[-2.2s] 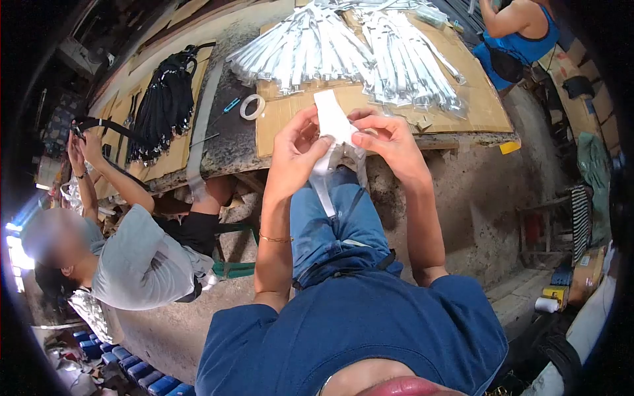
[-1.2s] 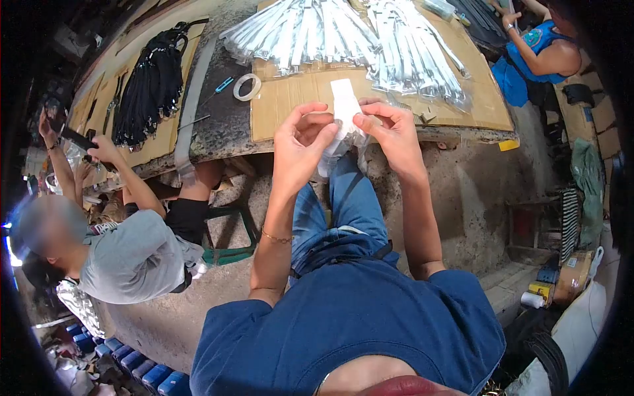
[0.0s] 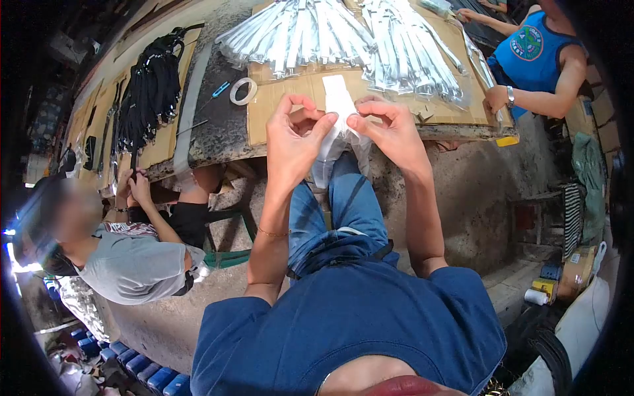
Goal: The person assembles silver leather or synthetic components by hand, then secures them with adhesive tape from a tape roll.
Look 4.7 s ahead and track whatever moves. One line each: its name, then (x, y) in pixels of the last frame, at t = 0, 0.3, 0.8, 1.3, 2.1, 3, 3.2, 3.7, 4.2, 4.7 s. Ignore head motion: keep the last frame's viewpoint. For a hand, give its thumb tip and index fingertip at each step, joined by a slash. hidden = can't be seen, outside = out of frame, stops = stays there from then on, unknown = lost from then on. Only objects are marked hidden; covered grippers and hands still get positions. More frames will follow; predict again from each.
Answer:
white Y-shaped suspender strap in clear plastic: (341, 121) (342, 122) (340, 122) (344, 119) (347, 103) (337, 95) (338, 94) (340, 92) (352, 105) (359, 118)
left hand: (332, 117)/(322, 99) (339, 122)/(354, 98) (330, 116)/(339, 114) (338, 107)/(341, 104) (338, 91)/(339, 86) (333, 104)/(344, 88) (338, 104)/(347, 87) (340, 101)/(344, 88) (333, 107)/(340, 95) (339, 111)/(348, 99)
right hand: (350, 120)/(349, 115) (353, 120)/(353, 117) (402, 90)/(406, 66) (364, 130)/(368, 93) (366, 130)/(373, 80) (354, 102)/(369, 65) (354, 102)/(372, 64) (349, 104)/(369, 65) (377, 77)/(393, 49) (361, 97)/(358, 86)

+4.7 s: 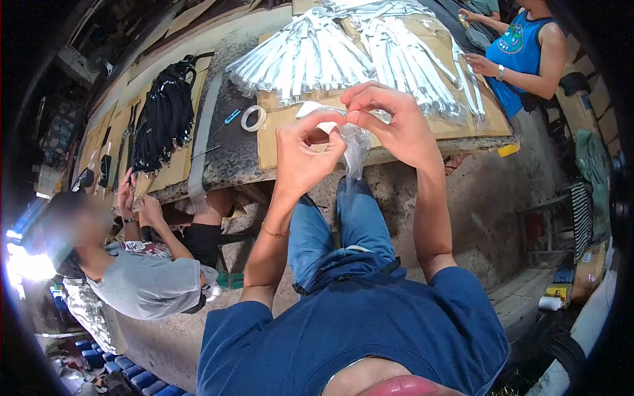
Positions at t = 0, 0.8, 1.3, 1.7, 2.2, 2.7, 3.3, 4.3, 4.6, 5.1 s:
white Y-shaped suspender strap in clear plastic: (353, 137) (355, 127) (353, 125) (354, 117) (355, 104) (353, 94) (348, 86) (342, 78) stops
left hand: (336, 132)/(342, 121) (339, 125)/(338, 81) (340, 125)/(337, 81) (345, 114)/(337, 73) (350, 110)/(347, 101) (345, 100)/(343, 91) (347, 98)/(338, 82) (321, 88)/(329, 80) (321, 84)/(319, 73) (330, 86)/(324, 73)
right hand: (352, 118)/(349, 110) (355, 103)/(357, 86) (371, 102)/(357, 93) (361, 106)/(358, 100) (365, 87)/(365, 83) (355, 98)/(354, 89) (356, 73)/(352, 70) (342, 86)/(342, 69) (343, 86)/(345, 68) (339, 89)/(339, 71)

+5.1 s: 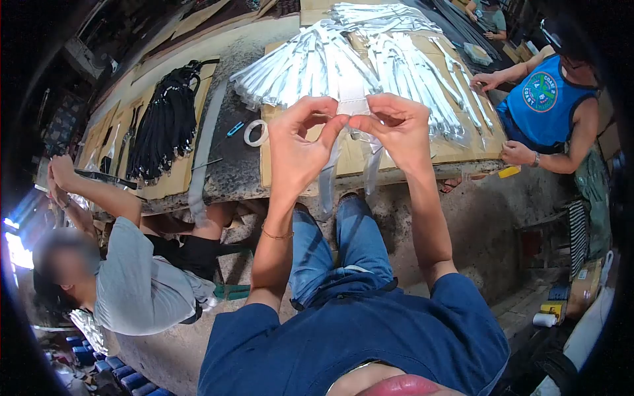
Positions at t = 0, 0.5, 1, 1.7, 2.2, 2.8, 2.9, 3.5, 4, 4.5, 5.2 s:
white Y-shaped suspender strap in clear plastic: (353, 109) (356, 109) (360, 111) (352, 82) (306, 57) (299, 137) stops
olive round metal stool: hidden hidden hidden hidden hidden (349, 261) (349, 261) (349, 261) (330, 256) (337, 264) (316, 304)
left hand: (343, 119)/(337, 104) (347, 117)/(344, 102) (369, 127)/(358, 108) (351, 138)/(345, 119) (319, 193)/(325, 192) (269, 155)/(266, 160) (267, 155)/(264, 159) (265, 157)/(263, 160) (264, 158)/(261, 161) (263, 159)/(262, 162) (255, 205)/(254, 205)
right hand: (352, 122)/(353, 102) (358, 120)/(357, 102) (366, 104)/(365, 90) (361, 55)/(360, 46) (315, 10)/(326, 5) (325, 232)/(323, 229) (326, 244)/(324, 241) (326, 241)/(324, 241) (328, 271)/(326, 262) (339, 274)/(337, 275) (333, 232)/(332, 234)

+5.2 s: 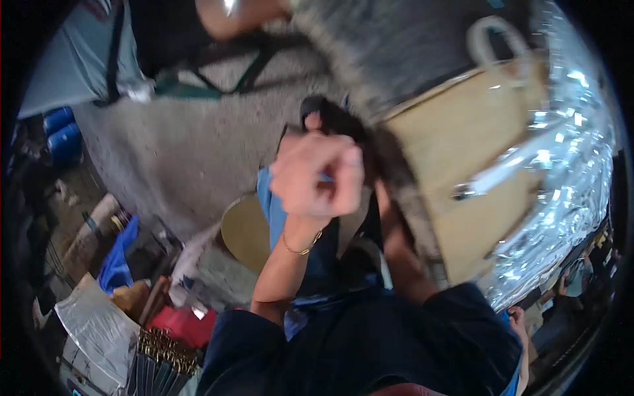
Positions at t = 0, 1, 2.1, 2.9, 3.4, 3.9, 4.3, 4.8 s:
crumpled clear plastic wrapper: hidden (367, 93) (358, 112) (358, 159) (356, 211) (360, 182) (359, 195) (312, 174)
blue thread snips: (350, 102) (350, 102) (349, 95) (376, 109) hidden hidden hidden hidden
left hand: (341, 134)/(339, 137) (255, 144)/(258, 146) (253, 143)/(256, 147) (306, 130)/(304, 124) (387, 195)/(388, 175) (378, 164)/(369, 150) (364, 183)/(346, 171) (299, 173)/(304, 132)
right hand: (348, 178)/(344, 173) (358, 85)/(362, 81) (351, 98)/(353, 93) (373, 128)/(370, 126) (385, 188)/(382, 183) (383, 164)/(376, 155) (369, 190)/(361, 181) (372, 188)/(364, 183)

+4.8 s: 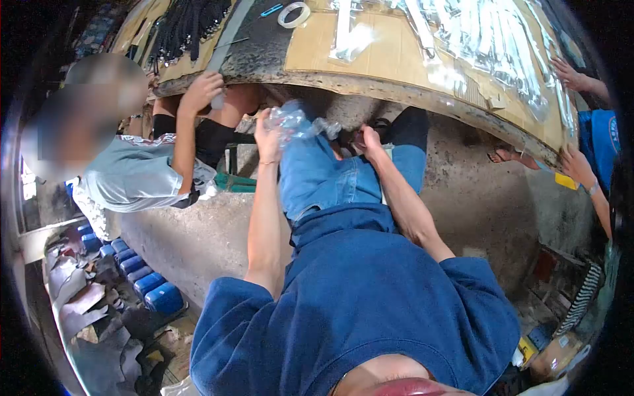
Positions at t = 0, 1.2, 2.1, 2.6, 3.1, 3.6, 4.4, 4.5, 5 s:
blue thread snips: hidden hidden (357, 140) (379, 133) (385, 145) (401, 156) (387, 116) (389, 118) (363, 91)
olive round metal stool: hidden hidden hidden (294, 216) (154, 120) hidden hidden hidden hidden
left hand: (283, 125)/(271, 109) (296, 168)/(289, 162) (308, 187)/(302, 178) (304, 193)/(304, 182) (80, 149)/(59, 141) (52, 145)/(36, 143) (58, 243)/(50, 248) (58, 240)/(50, 246) (328, 137)/(327, 133)
right hand: (360, 126)/(355, 129) (356, 131)/(351, 135) (352, 143)/(352, 149) (376, 140)/(386, 151) (392, 150)/(387, 124) (400, 163)/(398, 164) (372, 127)/(372, 123) (374, 117)/(371, 115) (355, 98)/(359, 98)

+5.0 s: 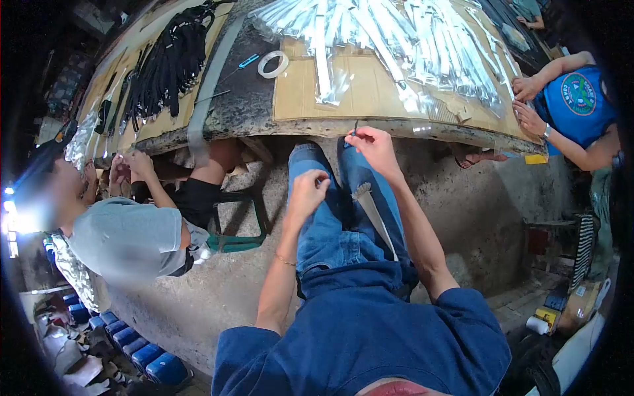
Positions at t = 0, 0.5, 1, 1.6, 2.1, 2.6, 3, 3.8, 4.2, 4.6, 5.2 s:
roll of clear tape: (272, 64) (272, 64) (272, 64) (272, 64) (273, 64) (256, 59) (310, 190) (340, 201) (326, 163) (332, 142) hidden
blue thread snips: (356, 131) (343, 143) (341, 149) (342, 150) hidden hidden hidden hidden hidden hidden hidden
left hand: (327, 180)/(326, 176) (325, 172)/(323, 166) (329, 167)/(326, 162) (328, 163)/(326, 160) (274, 74)/(279, 61) (263, 68)/(263, 59) (315, 193)/(311, 181) (339, 201)/(321, 182) (336, 159)/(328, 158) (334, 142)/(326, 144) (324, 146)/(316, 143)
right hand: (349, 138)/(352, 138) (339, 152)/(341, 145) (342, 152)/(340, 149) (342, 154)/(340, 143) (306, 92)/(308, 88) (278, 65)/(278, 65) (321, 187)/(324, 192) (347, 185)/(347, 184) (344, 156)/(342, 157) (341, 142)/(339, 143) (341, 145)/(340, 147)

